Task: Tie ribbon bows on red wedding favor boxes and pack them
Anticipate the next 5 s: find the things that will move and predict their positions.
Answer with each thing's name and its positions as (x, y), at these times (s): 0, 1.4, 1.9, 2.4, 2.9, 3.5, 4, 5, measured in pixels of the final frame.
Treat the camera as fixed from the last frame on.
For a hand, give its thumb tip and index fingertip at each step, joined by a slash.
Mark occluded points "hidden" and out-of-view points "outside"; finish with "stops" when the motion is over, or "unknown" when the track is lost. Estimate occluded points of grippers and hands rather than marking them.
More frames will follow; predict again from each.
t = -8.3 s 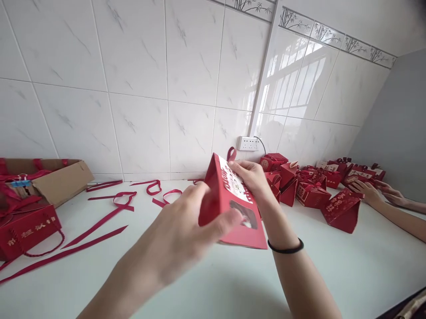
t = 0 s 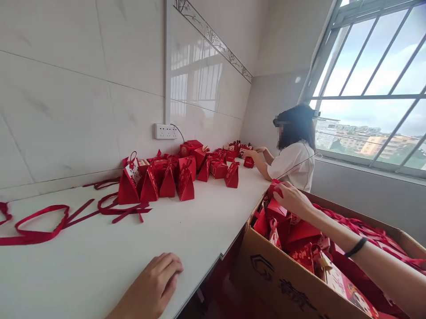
red floral favor box with Chinese characters: (277, 207) hidden hidden outside outside outside outside outside

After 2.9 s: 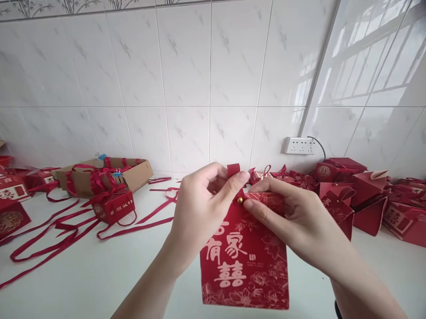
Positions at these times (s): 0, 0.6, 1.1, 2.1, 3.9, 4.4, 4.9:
red floral favor box with Chinese characters: (244, 251) (264, 283) (235, 229) (255, 255) hidden hidden (258, 250)
left hand: (248, 172)/(237, 189) (267, 222)/(275, 206) (242, 179)/(228, 182) (235, 165)/(215, 193) unknown
right hand: (246, 200)/(245, 204) (268, 222)/(256, 220) (260, 191)/(243, 185) (249, 198)/(240, 203) unknown

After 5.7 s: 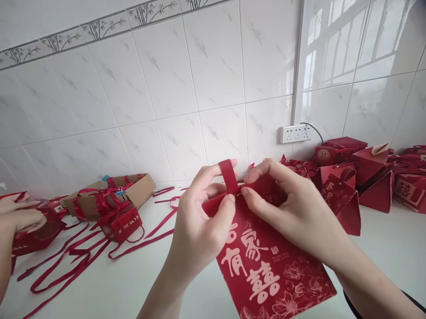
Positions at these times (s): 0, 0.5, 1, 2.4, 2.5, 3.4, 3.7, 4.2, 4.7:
red floral favor box with Chinese characters: (270, 255) (266, 254) (265, 254) (272, 257) (272, 257) (272, 265) stops
left hand: (235, 194)/(237, 165) (236, 195)/(238, 166) (234, 196)/(239, 165) (241, 197)/(243, 173) (240, 197)/(242, 174) (243, 205)/(250, 175) (244, 205)/(248, 176) (247, 208)/(248, 174) (248, 202)/(249, 175)
right hand: (246, 188)/(249, 192) (243, 187)/(249, 192) (245, 190)/(249, 193) (250, 193)/(252, 195) (248, 193)/(251, 194) (252, 199)/(256, 201) stops

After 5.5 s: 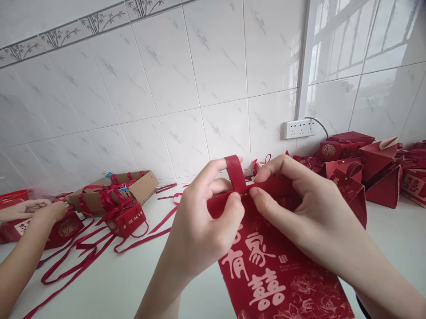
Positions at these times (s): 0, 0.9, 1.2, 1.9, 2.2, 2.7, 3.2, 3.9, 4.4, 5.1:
red floral favor box with Chinese characters: (274, 257) (270, 242) (275, 246) (276, 186) (267, 185) (231, 167) (295, 196) (242, 169) (249, 194) (263, 237)
left hand: (242, 195)/(246, 163) (250, 197)/(249, 165) (249, 181)/(246, 176) (295, 233)/(267, 157) (267, 189)/(247, 162) (202, 160)/(206, 163) (277, 229)/(272, 165) (223, 163)/(207, 139) (194, 151)/(211, 144) (229, 163)/(227, 171)
right hand: (255, 190)/(259, 193) (251, 191)/(254, 195) (252, 187)/(259, 198) (274, 148)/(268, 154) (268, 150)/(263, 157) (271, 156)/(268, 137) (306, 141)/(301, 151) (278, 150)/(270, 157) unknown

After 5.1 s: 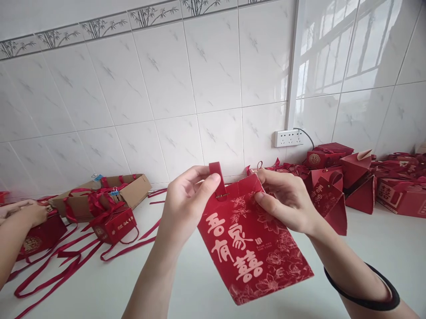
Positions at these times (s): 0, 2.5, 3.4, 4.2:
red floral favor box with Chinese characters: (252, 239) (235, 270) (220, 263) (241, 269)
left hand: (222, 170)/(220, 178) (228, 178)/(223, 172) (207, 162)/(213, 155) (239, 185)/(232, 177)
right hand: (254, 193)/(257, 202) (223, 199)/(213, 210) (238, 203)/(246, 223) unknown

